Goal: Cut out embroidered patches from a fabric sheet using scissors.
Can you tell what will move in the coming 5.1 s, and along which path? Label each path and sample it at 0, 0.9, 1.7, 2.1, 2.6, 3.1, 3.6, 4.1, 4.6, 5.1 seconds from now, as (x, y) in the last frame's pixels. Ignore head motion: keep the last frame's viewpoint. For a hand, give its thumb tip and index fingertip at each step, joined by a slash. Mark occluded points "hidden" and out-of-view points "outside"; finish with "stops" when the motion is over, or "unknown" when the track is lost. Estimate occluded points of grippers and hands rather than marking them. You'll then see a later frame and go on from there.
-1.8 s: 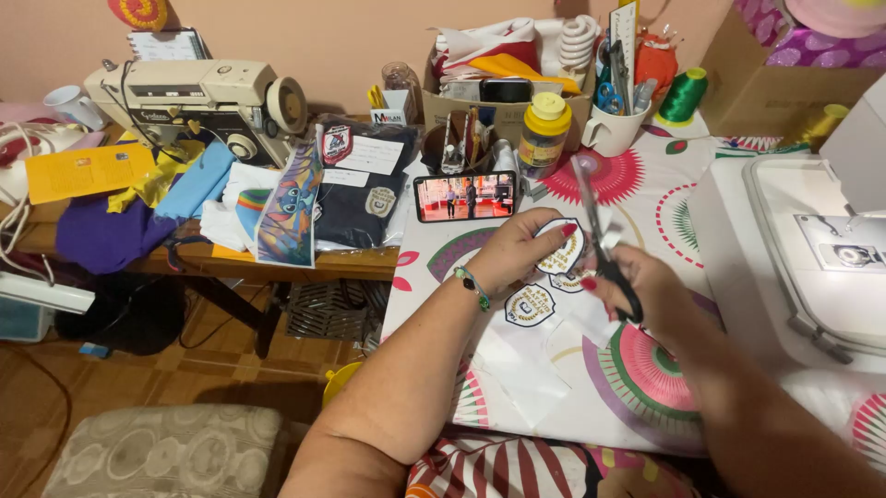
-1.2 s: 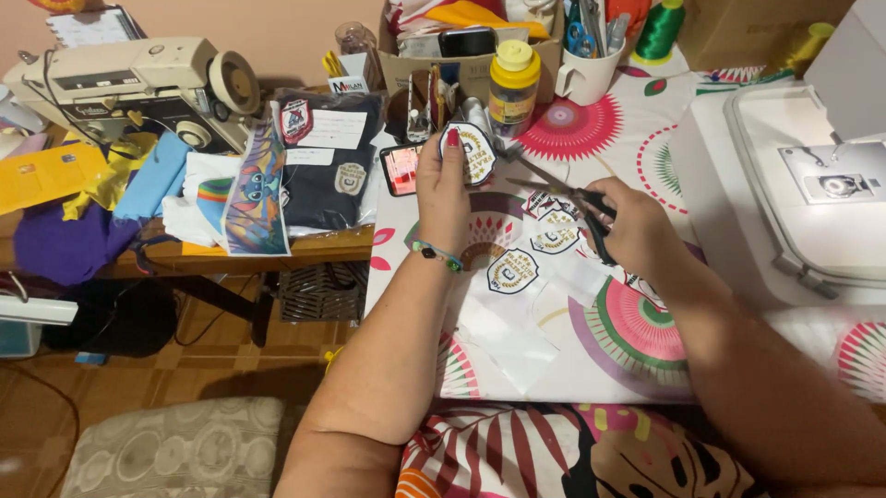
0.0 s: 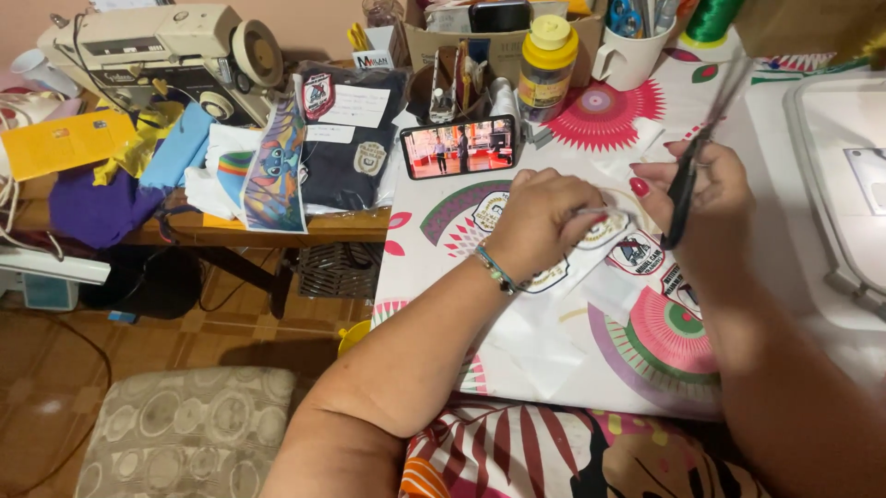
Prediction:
black-handled scissors: (691, 155) (659, 165) (616, 219) (613, 218) (600, 215) (602, 222) (615, 211) (678, 155) (653, 192) (652, 206)
white and gold shield patch: (599, 228) (567, 95) (584, 129) (597, 132) (605, 149) (582, 174) (557, 200) stops
white and gold shield patch: (545, 271) (525, 171) (531, 182) (531, 184) (542, 197) (554, 212) (567, 227) (597, 215) (611, 236) (602, 245)
left hand: (605, 216)/(596, 215) (538, 156)/(543, 146) (550, 171)/(554, 166) (552, 175)/(559, 163) (567, 188)/(567, 173) (576, 210)/(578, 204) (591, 223)/(602, 214) (599, 204)/(566, 226) (599, 224)/(607, 219) (604, 254)/(600, 244)
right hand: (643, 188)/(674, 156) (632, 218)/(650, 170) (612, 264)/(610, 229) (607, 268)/(603, 228) (596, 267)/(600, 240) (594, 265)/(609, 259) (604, 245)/(606, 240) (627, 214)/(639, 182) (618, 228)/(646, 187) (616, 235)/(634, 194)

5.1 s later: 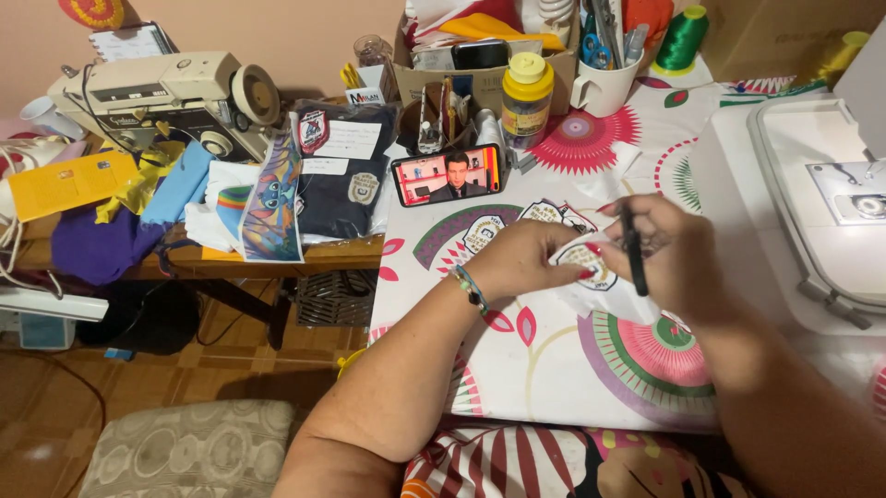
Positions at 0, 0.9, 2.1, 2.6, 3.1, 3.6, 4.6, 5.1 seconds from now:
black-handled scissors: (627, 225) (627, 205) (632, 204) (641, 217) (680, 171) (677, 171) (686, 173) (676, 172)
white and gold shield patch: (586, 264) (509, 187) (535, 197) (559, 219) (590, 189) (586, 200) (582, 246) (580, 248)
left hand: (586, 272)/(582, 264) (509, 194)/(496, 187) (531, 188)/(531, 200) (569, 205)/(570, 216) (528, 177)/(582, 225) (529, 178)/(586, 239) (586, 257)/(594, 227) (585, 256)/(600, 234)
right hand: (596, 254)/(610, 215) (610, 249)/(609, 210) (585, 243)/(612, 185) (601, 237)/(618, 197) (621, 207)/(640, 184) (609, 215)/(631, 185) (627, 234)/(639, 189) (617, 229)/(616, 204)

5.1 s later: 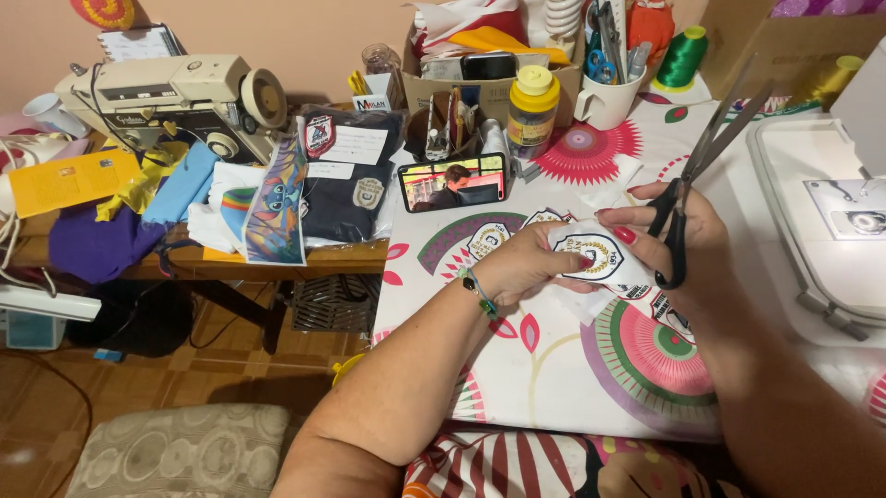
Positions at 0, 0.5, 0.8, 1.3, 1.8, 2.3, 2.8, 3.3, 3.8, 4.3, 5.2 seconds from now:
black-handled scissors: (684, 184) (677, 184) (678, 193) (582, 251) (590, 238) stops
white and gold shield patch: (587, 256) (594, 263) (564, 226) (482, 173) (552, 201) (552, 202) (555, 199) (553, 200) (550, 198) (550, 209) (548, 215)
left hand: (591, 264)/(606, 242) (604, 261)/(613, 241) (574, 222)/(573, 212) (473, 165)/(478, 150) (539, 197)/(554, 205) (553, 201)/(552, 205) (566, 209)/(562, 205) (563, 206)/(558, 202) (559, 205)/(557, 198) (558, 200)/(550, 206) (558, 198)/(551, 194)
right hand: (625, 238)/(624, 214) (629, 229)/(615, 221) (622, 244)/(636, 192) (601, 306)/(583, 283) (577, 277)/(575, 256) (576, 280)/(572, 258) (581, 269)/(579, 260) (583, 267)/(584, 262) (583, 267)/(586, 262) (580, 278)/(578, 263) (583, 273)/(580, 266)

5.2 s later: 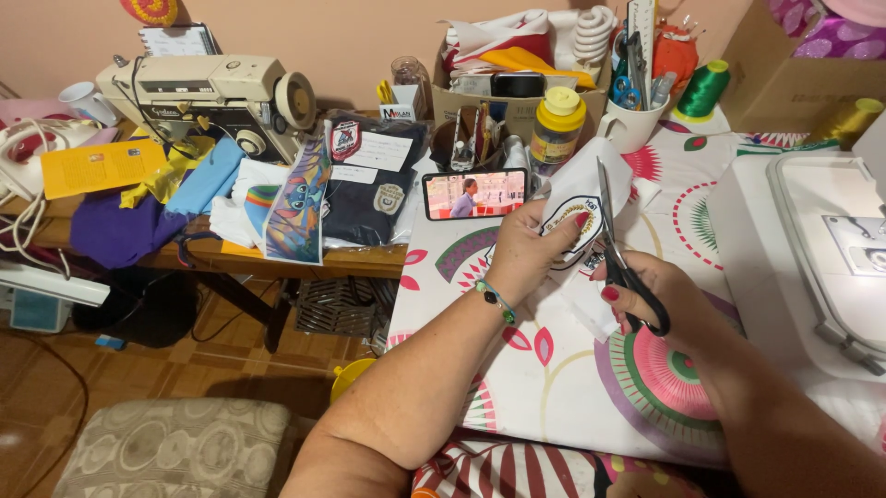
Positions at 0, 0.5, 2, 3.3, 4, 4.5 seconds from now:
left hand: (584, 214)/(576, 209) (592, 223)/(584, 221) (612, 232)/(602, 225) (579, 233)/(568, 223) (575, 246)/(570, 225) (581, 240)/(577, 220)
right hand: (602, 289)/(598, 281) (605, 287)/(597, 278) (601, 281)/(594, 274) (598, 303)/(592, 286) (604, 309)/(598, 299) (601, 302)/(590, 295)

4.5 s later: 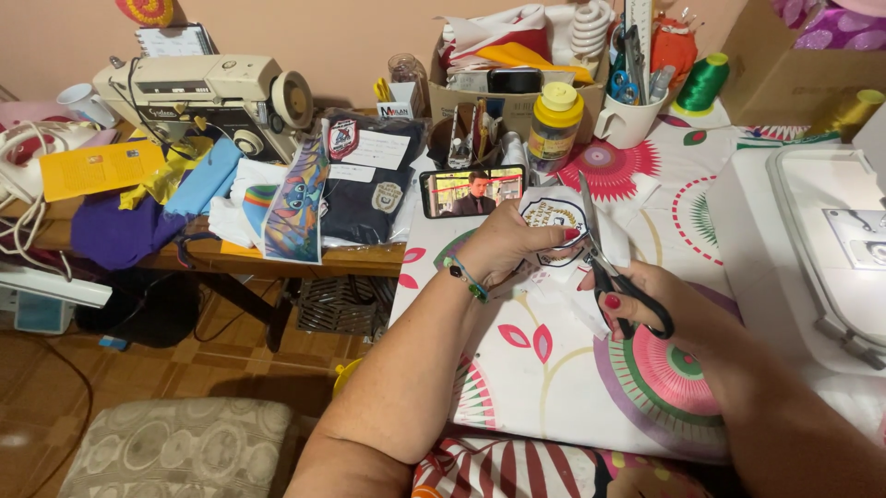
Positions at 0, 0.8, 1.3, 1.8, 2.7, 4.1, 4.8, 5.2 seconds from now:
black-handled scissors: (597, 256) (595, 254) (595, 253) (594, 252) (594, 253) (598, 260) (610, 268) (605, 261)
white and gold shield patch: (555, 230) (556, 231) (557, 232) (556, 231) (557, 235) (552, 239) (539, 207) (562, 233)
left hand: (579, 236)/(575, 216) (578, 239)/(574, 220) (581, 243)/(579, 224) (578, 245)/(576, 225) (577, 231)/(573, 216) (568, 241)/(560, 229) (554, 207)/(541, 194) (579, 233)/(564, 236)
right hand: (600, 298)/(589, 292) (592, 298)/(594, 297) (591, 301)/(593, 293) (590, 298)/(598, 294) (594, 302)/(596, 286) (596, 312)/(601, 290) (629, 309)/(605, 304) (609, 309)/(591, 282)

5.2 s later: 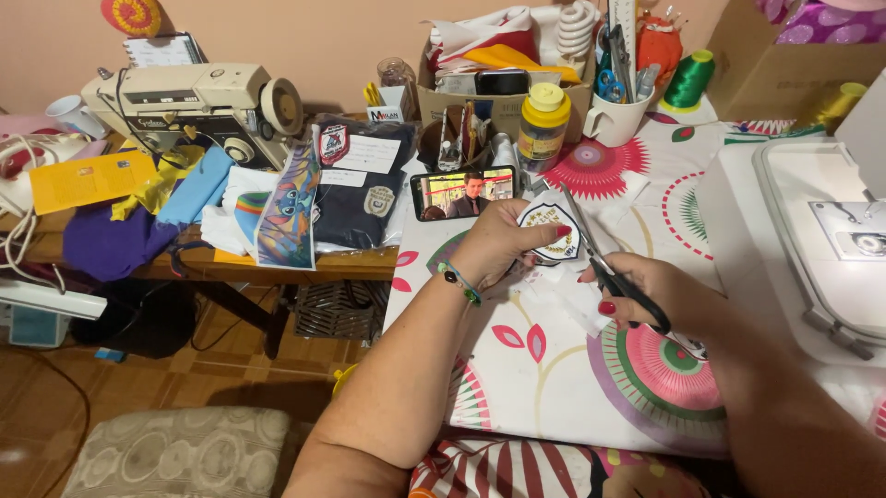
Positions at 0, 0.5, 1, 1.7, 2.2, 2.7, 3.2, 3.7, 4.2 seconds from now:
white and gold shield patch: (551, 232) (548, 231) (545, 232) (547, 235) (550, 242) (551, 243) (555, 248) (562, 251) (564, 259)
left hand: (568, 231)/(553, 235) (562, 232)/(555, 229) (558, 234)/(550, 230) (557, 238)/(551, 233) (559, 233)/(556, 232) (561, 236)/(559, 233) (563, 239)/(563, 237) (567, 231)/(571, 232) (572, 238)/(574, 237)

